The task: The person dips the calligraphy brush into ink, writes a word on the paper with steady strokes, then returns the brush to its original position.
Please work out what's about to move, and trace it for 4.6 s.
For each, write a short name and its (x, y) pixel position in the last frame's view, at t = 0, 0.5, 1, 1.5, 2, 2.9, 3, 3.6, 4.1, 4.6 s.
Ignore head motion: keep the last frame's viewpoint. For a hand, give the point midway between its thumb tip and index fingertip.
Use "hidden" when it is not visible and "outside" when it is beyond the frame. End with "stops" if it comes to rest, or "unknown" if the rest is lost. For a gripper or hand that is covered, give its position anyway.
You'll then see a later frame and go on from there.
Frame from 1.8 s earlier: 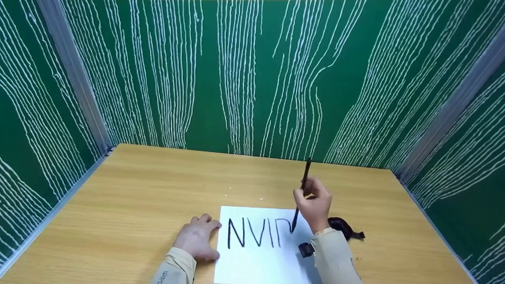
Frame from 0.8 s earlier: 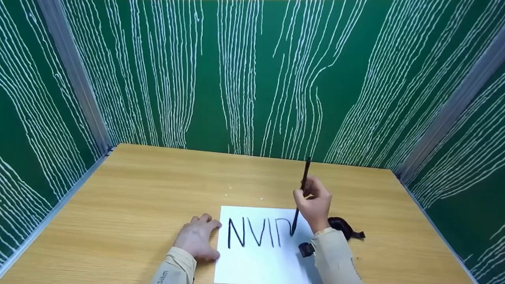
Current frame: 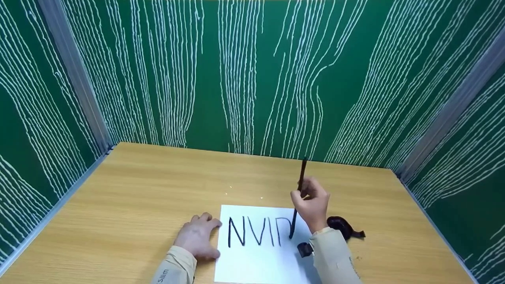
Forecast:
dark calligraphy brush: (298, 198) (295, 200) (293, 200) (291, 201) (288, 202) (285, 203) (285, 203) (293, 199) (298, 195) (305, 196)
right hand: (306, 185) (304, 187) (301, 188) (300, 189) (296, 190) (293, 191) (294, 191) (303, 186) (309, 184) (316, 184)

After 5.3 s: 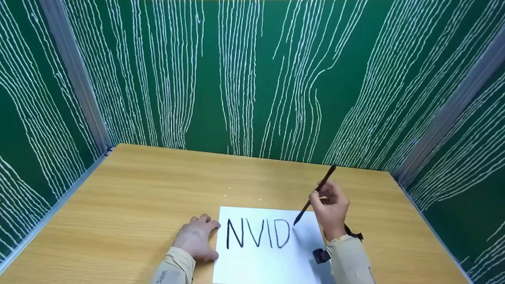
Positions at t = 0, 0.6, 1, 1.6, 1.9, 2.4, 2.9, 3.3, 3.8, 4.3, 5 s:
dark calligraphy brush: (315, 195) (315, 193) (314, 193) (313, 194) (313, 193) (312, 196) (312, 198) (312, 200) (311, 202) (310, 204) (326, 194)
right hand: (326, 187) (324, 186) (324, 186) (323, 186) (323, 186) (323, 187) (323, 187) (323, 188) (322, 189) (320, 191) (337, 186)

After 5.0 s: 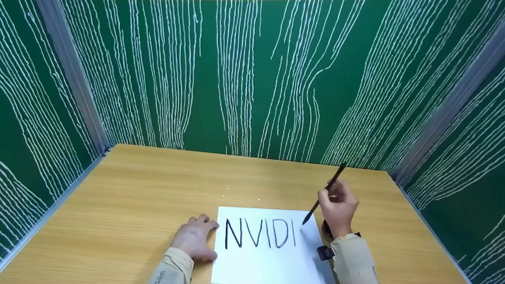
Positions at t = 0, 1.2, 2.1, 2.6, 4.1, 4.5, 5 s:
dark calligraphy brush: (324, 193) hidden (315, 200) (315, 202) (324, 196) stops

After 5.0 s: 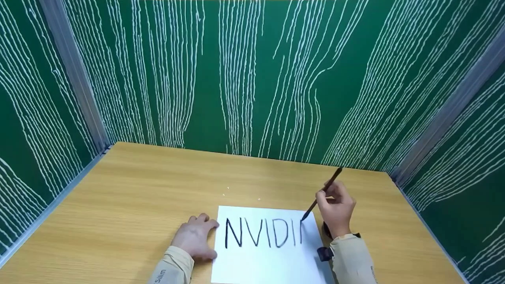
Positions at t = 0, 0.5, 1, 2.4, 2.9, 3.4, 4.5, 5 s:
dark calligraphy brush: (322, 193) (322, 195) (323, 197) (324, 204) (329, 201) stops

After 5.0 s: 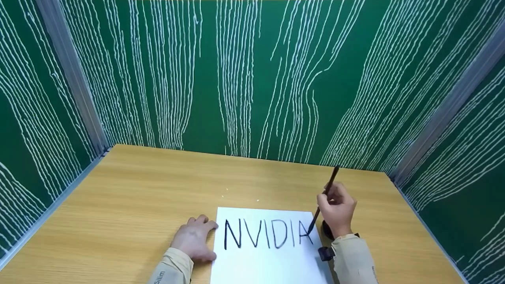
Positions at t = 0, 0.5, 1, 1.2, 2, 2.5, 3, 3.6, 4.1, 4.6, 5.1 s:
dark calligraphy brush: (324, 200) (325, 200) (323, 198) (325, 197) (328, 189) (332, 190) (334, 194) (342, 196) (345, 201) (347, 209) (346, 213)
right hand: (334, 190) (334, 189) (334, 186) (336, 184) (344, 174) (349, 173) (348, 173) (354, 174) (354, 177) (352, 184) (350, 191)

